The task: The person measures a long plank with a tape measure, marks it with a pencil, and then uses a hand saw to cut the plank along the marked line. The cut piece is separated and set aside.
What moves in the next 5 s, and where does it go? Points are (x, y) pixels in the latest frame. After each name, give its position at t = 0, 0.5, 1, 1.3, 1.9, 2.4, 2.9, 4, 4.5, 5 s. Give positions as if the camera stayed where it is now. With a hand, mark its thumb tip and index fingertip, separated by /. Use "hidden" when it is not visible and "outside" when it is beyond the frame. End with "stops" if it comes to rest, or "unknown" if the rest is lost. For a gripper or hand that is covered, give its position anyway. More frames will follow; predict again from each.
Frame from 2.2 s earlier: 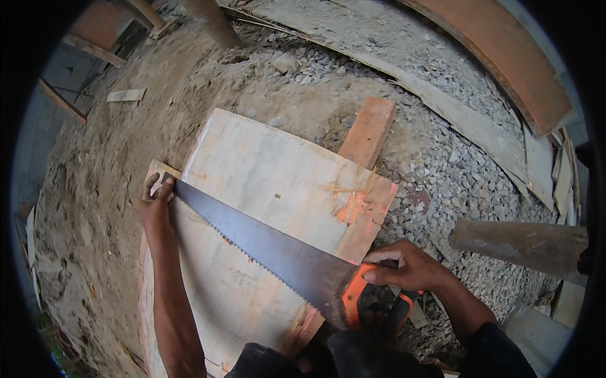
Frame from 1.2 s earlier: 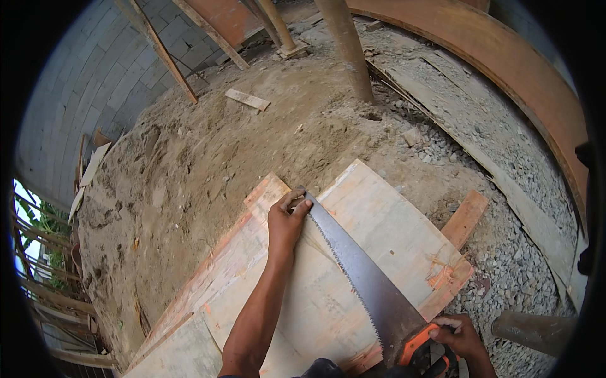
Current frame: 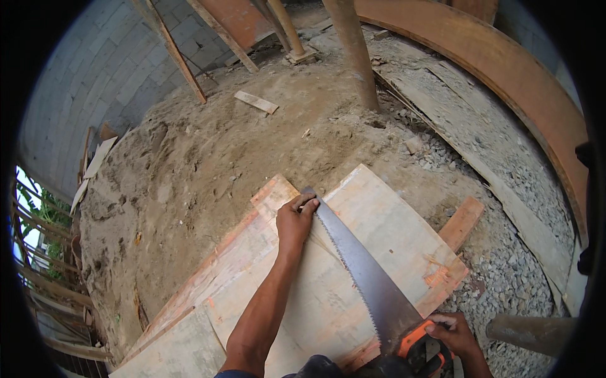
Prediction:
small thin marking pencil: hidden hidden (383, 207) (338, 187) (331, 197) (345, 209) (337, 205) (375, 247) (402, 283) (435, 316)
left hand: (315, 200)/(312, 195) (338, 223)/(314, 197) (341, 224)/(314, 200) (343, 226)/(318, 199) (344, 228)/(320, 197) (342, 226)/(320, 197) (337, 227)/(320, 199) (339, 224)/(315, 196) (333, 223)/(310, 196) (334, 223)/(312, 199)
right hand: (428, 328)/(425, 325) (436, 323)/(437, 315) (377, 212)/(373, 202) (339, 192)/(339, 188) (338, 203)/(339, 196) (343, 213)/(344, 206) (334, 207)/(340, 203) (386, 253)/(383, 247) (413, 293)/(401, 278) (439, 316)/(436, 303)

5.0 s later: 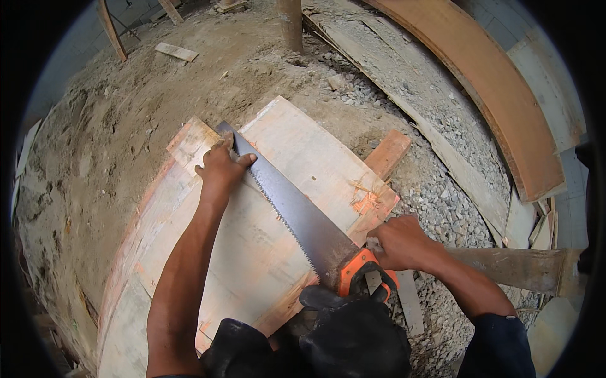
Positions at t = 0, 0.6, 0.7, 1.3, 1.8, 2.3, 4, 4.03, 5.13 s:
hand saw with orange handle: (304, 223) (309, 217) (309, 217) (310, 219) (311, 220) (312, 221) (312, 220) (312, 221) (407, 177)
small thin marking pencil: (371, 246) (256, 131) (256, 133) (299, 174) (308, 185) (282, 162) (249, 129) (251, 131) hidden
left hand: (252, 158)/(229, 136) (261, 160)/(245, 142) (262, 161)/(244, 142) (274, 171)/(245, 137) unknown
right hand: (376, 246)/(370, 233) (258, 133)/(261, 131) (259, 135)/(262, 132) (308, 183)/(311, 182) (317, 182)/(317, 181) (293, 164)/(287, 156) (252, 137)/(256, 126) (256, 140)/(259, 133) (412, 239)/(413, 232)

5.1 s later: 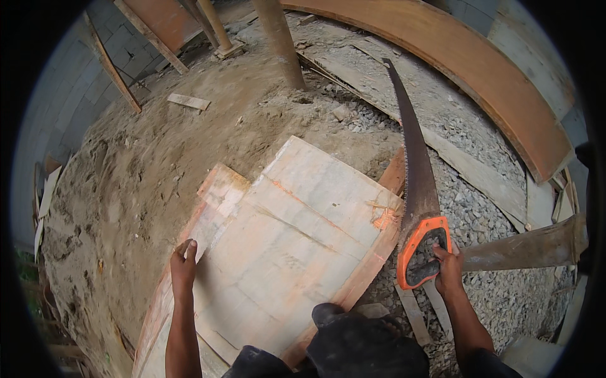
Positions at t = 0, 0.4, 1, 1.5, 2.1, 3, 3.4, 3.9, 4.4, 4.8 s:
hand saw with orange handle: (419, 189) (456, 199) stops
long pale plywood plank: (265, 274) (264, 269) (263, 283) (215, 238) (148, 221) (124, 249) (126, 266) (150, 314) (201, 323) (248, 319)
left hand: (193, 241)/(191, 243) (190, 258)/(192, 275) (195, 258)/(196, 277) (137, 229)/(138, 248) (72, 237)/(80, 245) (59, 247)/(68, 252) (62, 243)/(70, 250) (92, 218)/(104, 230) (162, 237)/(169, 251) (185, 266)/(191, 278)
right hand: (434, 245)/(434, 239) (448, 232)/(443, 231) (370, 261)/(360, 259) (280, 225)/(283, 217) (228, 200)/(245, 200) (232, 210)/(253, 181) (240, 214)/(251, 197) (272, 187)/(284, 175) (314, 220)/(316, 218) (365, 258)/(363, 274)

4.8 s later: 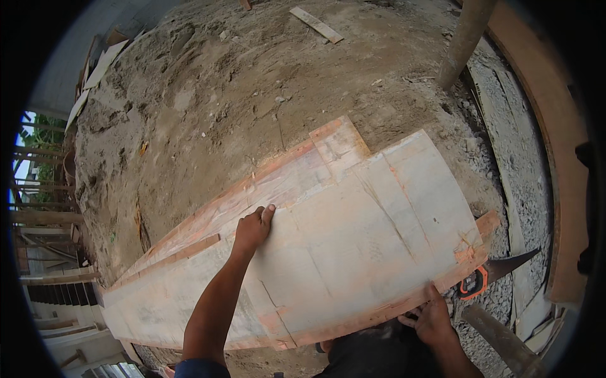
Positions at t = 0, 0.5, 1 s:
long pale plywood plank: (303, 269) (283, 326) (245, 325)
left hand: (273, 206)/(266, 214) (299, 274)/(289, 271) (230, 291)/(222, 281)
right hand: (433, 284)/(419, 287) (451, 342)/(433, 331) (366, 365)/(361, 365)

